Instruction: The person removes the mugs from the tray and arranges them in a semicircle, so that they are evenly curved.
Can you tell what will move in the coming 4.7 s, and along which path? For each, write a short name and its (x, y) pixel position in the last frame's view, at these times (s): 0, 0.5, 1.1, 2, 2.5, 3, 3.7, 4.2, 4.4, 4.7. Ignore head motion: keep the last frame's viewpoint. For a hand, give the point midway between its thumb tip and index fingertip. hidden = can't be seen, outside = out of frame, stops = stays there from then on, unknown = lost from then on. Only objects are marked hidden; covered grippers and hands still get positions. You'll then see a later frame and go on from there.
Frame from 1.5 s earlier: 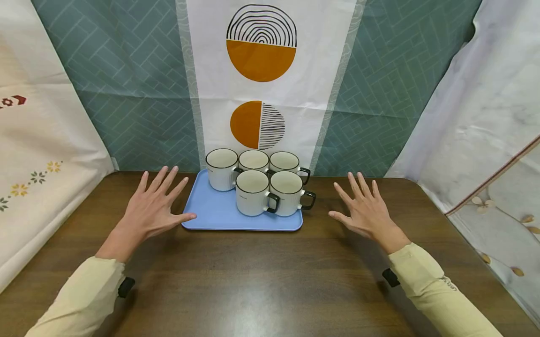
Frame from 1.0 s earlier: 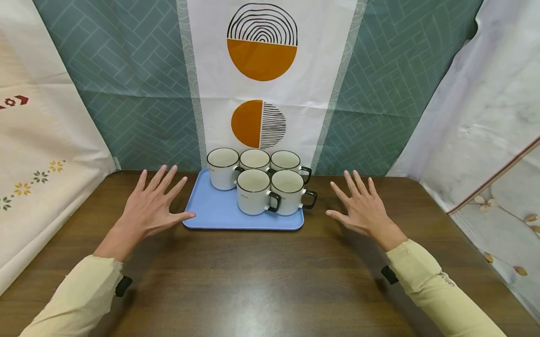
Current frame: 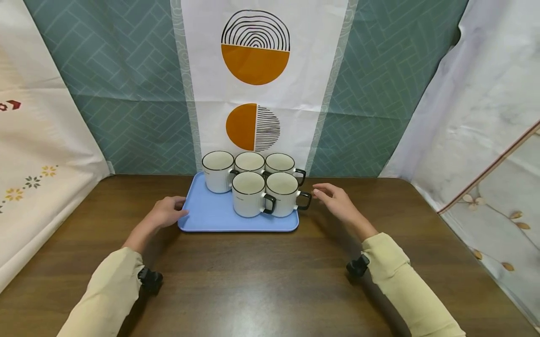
white mug with black handle: (282, 194) (282, 194) (282, 194) (286, 189) (299, 172) (317, 153) (325, 169) (321, 173) stops
right hand: (312, 189) (298, 193) (297, 196) (304, 187) (319, 171) (336, 153) (341, 170) (336, 174) stops

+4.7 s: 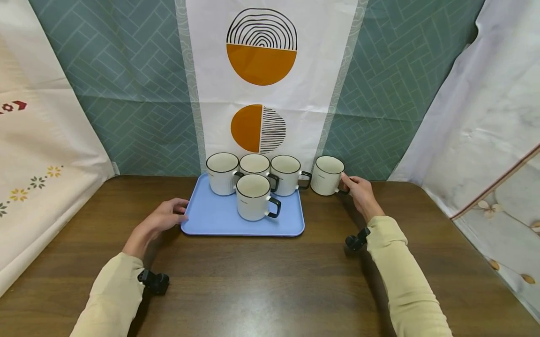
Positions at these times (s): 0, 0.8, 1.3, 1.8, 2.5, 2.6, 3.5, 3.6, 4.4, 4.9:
white mug with black handle: (253, 198) (253, 198) (253, 198) (253, 198) (254, 198) (254, 199) (264, 181) (267, 177) (337, 136) (368, 145)
right hand: (341, 179) (324, 169) (286, 193) (268, 198) (267, 204) (269, 204) (284, 184) (288, 179) (355, 141) (385, 150)

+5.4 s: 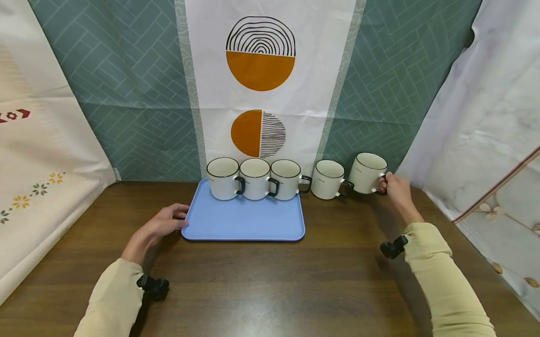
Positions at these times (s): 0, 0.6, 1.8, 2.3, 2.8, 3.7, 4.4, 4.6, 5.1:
white mug with black handle: (368, 173) (362, 184) (358, 189) stops
right hand: (383, 178) (376, 189) (371, 195) (376, 174) (330, 181) (299, 184) (296, 185) (297, 184) (302, 181)

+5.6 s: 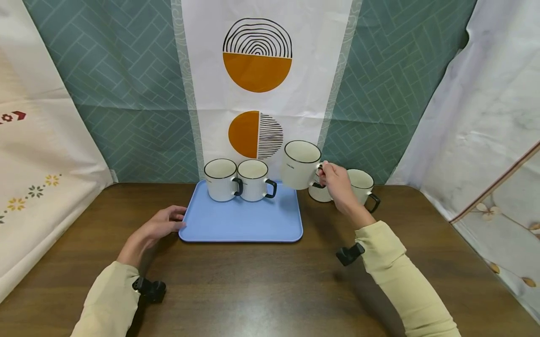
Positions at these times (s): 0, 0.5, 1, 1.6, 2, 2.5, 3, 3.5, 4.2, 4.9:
white mug with black handle: (300, 165) (343, 148) (385, 155) (400, 180) (393, 198) (390, 202) (386, 204) stops
right hand: (320, 170) (367, 148) (411, 155) (423, 181) (418, 198) (410, 207) (399, 213) (396, 214) (370, 185) (280, 185)

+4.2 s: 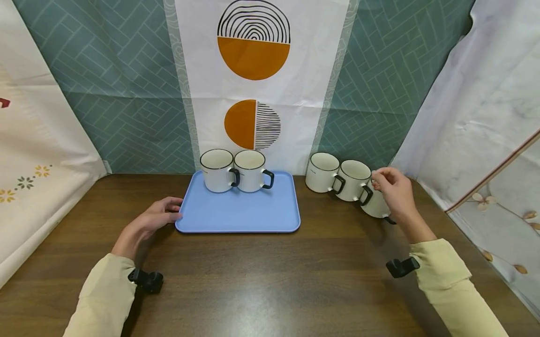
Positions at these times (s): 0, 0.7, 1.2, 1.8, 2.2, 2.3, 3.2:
white mug with black handle: (250, 170) (250, 170) (250, 170) (252, 172) (258, 177) (260, 179) (278, 188)
right hand: (368, 175) (278, 176) (261, 172) (264, 176) (275, 179) (276, 180) (299, 185)

